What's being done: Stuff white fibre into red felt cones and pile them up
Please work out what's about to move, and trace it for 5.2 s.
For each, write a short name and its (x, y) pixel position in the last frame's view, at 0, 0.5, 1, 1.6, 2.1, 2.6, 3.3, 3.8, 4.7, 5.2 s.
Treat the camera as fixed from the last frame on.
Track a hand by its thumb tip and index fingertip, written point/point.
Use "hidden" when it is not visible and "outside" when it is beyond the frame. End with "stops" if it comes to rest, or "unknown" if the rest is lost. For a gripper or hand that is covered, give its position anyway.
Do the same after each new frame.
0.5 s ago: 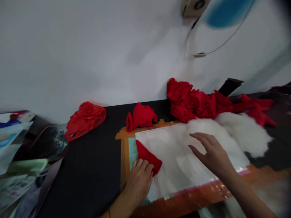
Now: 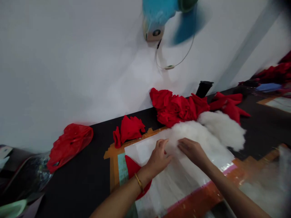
red felt cone: (135, 174) (135, 174) (135, 174) (135, 174) (135, 174) (135, 174) (135, 174) (135, 174) (137, 176) (139, 163)
white fibre tuft: (172, 145) (154, 147) (152, 155) (150, 155) (150, 155) (149, 155) (149, 156) (149, 154) (158, 152) hidden
left hand: (171, 158)/(170, 143) (145, 149)/(146, 150) (145, 155)/(143, 157) (143, 155)/(144, 152) (142, 157)/(142, 152) (146, 157)/(145, 154) (150, 157)/(147, 150) (141, 156)/(137, 146) (138, 196)/(139, 180) (151, 169)/(154, 167)
right hand: (178, 145)/(176, 145) (179, 146)/(174, 142) (169, 153)/(164, 153) (163, 151)/(160, 151) (162, 150)/(161, 154) (160, 148)/(160, 149) (155, 154)/(153, 153) (164, 160)/(162, 145) (156, 152)/(159, 157) (152, 176)/(149, 176)

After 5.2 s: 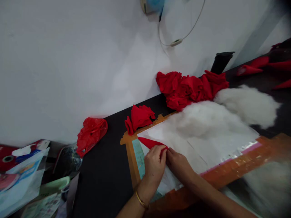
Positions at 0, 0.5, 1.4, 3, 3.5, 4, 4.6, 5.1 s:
red felt cone: (152, 145) (155, 150) (149, 147) (154, 153) (147, 150) (155, 157) (146, 147) (148, 151)
left hand: (164, 150)/(167, 148) (172, 157)/(176, 155) (147, 140)/(143, 137) (151, 143)/(149, 140) (146, 141)/(148, 142) (154, 148)/(157, 146) (139, 140)/(144, 139) (145, 144)/(150, 141)
right hand: (166, 156)/(163, 156) (163, 160)/(166, 165) (156, 149)/(151, 142) (159, 162)/(154, 162) (159, 160)/(153, 157) (157, 166)/(150, 161) (161, 161)/(157, 152) (165, 147)/(163, 141)

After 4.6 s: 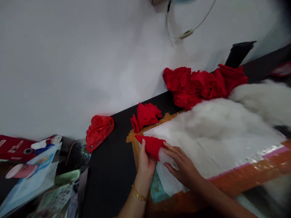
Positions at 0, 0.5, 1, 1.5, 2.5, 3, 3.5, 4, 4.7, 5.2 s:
red felt cone: (152, 146) (155, 150) (155, 149) (155, 147) (162, 146) (166, 153) (166, 154) (164, 150) (166, 150) (167, 150)
white fibre tuft: (163, 156) (165, 151) (163, 149) (158, 155) (165, 157) (168, 161) (172, 165) (167, 161) (170, 162) (171, 157)
left hand: (144, 138)/(150, 137) (151, 142)/(157, 140) (152, 142)/(158, 139) (154, 145)/(157, 140) (157, 155)/(155, 147) (164, 158)/(163, 148) (161, 157)/(163, 154) (160, 159)/(155, 147) (161, 156)/(160, 150) (167, 155)/(162, 146)
right hand: (168, 161)/(164, 151) (172, 147)/(170, 141) (164, 159)/(154, 153) (165, 165)/(156, 162) (175, 155)/(169, 146) (168, 158)/(165, 153) (174, 156)/(170, 152) (175, 157)/(170, 141) (177, 154)/(171, 149) (175, 156)/(170, 150)

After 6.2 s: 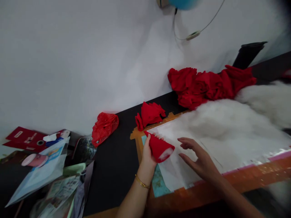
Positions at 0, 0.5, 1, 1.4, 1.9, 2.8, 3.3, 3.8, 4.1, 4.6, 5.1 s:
red felt cone: (159, 147) (168, 148) (164, 147) (168, 145) (179, 152) (176, 150) outside hidden hidden hidden hidden
red felt cone: (139, 122) (139, 122) (139, 122) (139, 122) (139, 122) (139, 122) (139, 122) (139, 122) (139, 122) (138, 123) (154, 142)
left hand: (152, 133)/(155, 135) (166, 143)/(165, 139) (166, 148)/(161, 139) (179, 156)/(161, 139) (172, 148)/(170, 138) (170, 154)/(173, 152) unknown
right hand: (180, 153)/(178, 143) (179, 151)/(178, 156) (182, 160)/(180, 152) (183, 154)/(178, 150) (195, 153)/(189, 140) (173, 155)/(171, 142) outside outside (203, 137)/(196, 135) (175, 136)/(170, 136) (203, 131)/(197, 130)

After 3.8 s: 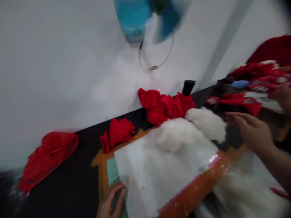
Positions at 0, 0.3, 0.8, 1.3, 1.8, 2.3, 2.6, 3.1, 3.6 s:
red felt cone: (105, 142) (105, 142) (101, 146) (115, 174) (119, 184) (119, 184) (119, 184) (123, 180) (118, 190)
white fibre tuft: hidden hidden hidden hidden (159, 148) (143, 159) (143, 173) (153, 176) hidden
left hand: (122, 194)/(125, 190) (126, 170)/(127, 165) (99, 148)/(101, 144) (139, 176)/(140, 166) (150, 146)/(154, 146) (139, 170)/(146, 168) (140, 178)/(143, 176) (127, 191)/(130, 184) (138, 190)/(142, 184)
right hand: (236, 116)/(228, 114) (164, 157)/(159, 156) (140, 160)/(136, 160) (166, 148)/(162, 148) (167, 154)/(163, 150) (150, 161)/(140, 154) (145, 176)/(141, 175) (153, 173)/(154, 174) (133, 190)/(131, 199)

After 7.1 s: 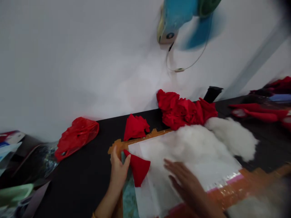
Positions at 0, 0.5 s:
left hand: (132, 154)/(124, 146) (185, 158)/(188, 145)
right hand: (174, 175)/(165, 165) (188, 151)/(184, 149)

